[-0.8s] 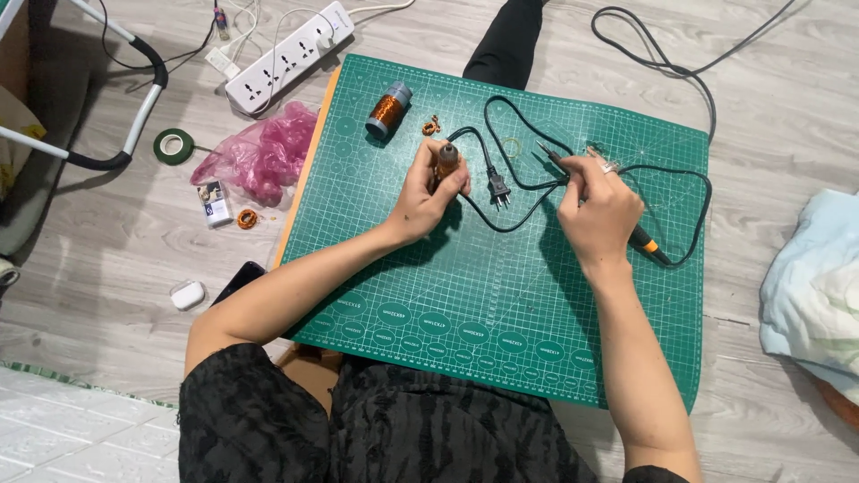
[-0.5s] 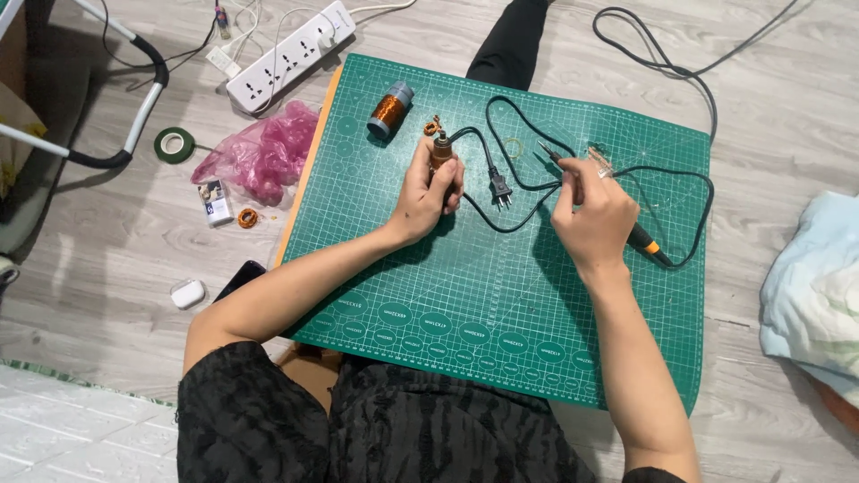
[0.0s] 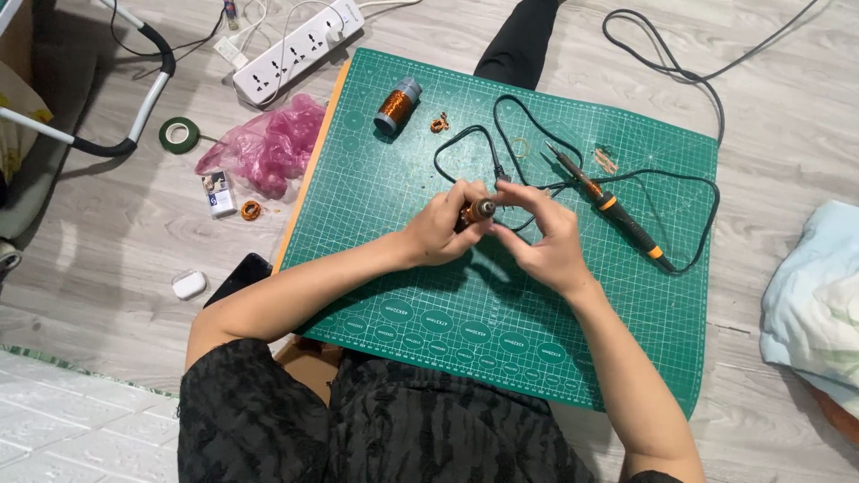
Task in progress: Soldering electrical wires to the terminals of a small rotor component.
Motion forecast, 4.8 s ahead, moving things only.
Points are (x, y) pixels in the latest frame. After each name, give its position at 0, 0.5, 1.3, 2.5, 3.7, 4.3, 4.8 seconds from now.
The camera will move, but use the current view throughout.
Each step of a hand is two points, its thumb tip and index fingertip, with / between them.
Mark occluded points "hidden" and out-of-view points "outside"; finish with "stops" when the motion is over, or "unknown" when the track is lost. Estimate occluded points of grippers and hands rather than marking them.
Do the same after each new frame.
small cylindrical rotor with copper windings: (475, 212) (487, 216) (497, 235) (490, 196) (499, 234) (492, 199) (505, 245)
left hand: (494, 222)/(484, 208) (498, 228)/(493, 215) (493, 253)/(498, 228) (490, 207)/(490, 189) (505, 248)/(511, 227) (494, 209)/(492, 193) (507, 256)/(511, 238)
right hand: (491, 230)/(499, 181) (514, 222)/(499, 211) (514, 214)/(514, 207) (522, 206)/(513, 208) (519, 211)/(523, 213) (518, 210)/(513, 213) (523, 209)/(523, 207)

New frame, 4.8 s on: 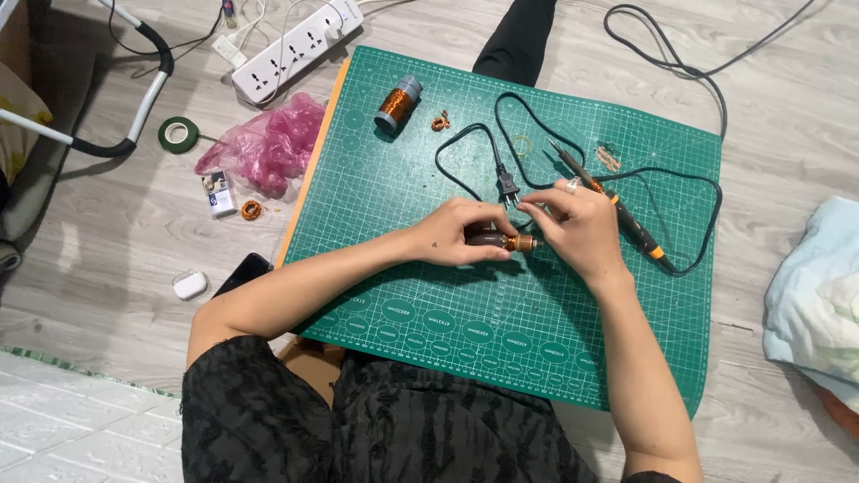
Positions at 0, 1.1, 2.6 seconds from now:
left hand: (508, 253)/(513, 235) (506, 230)/(509, 216) (509, 242)/(513, 229)

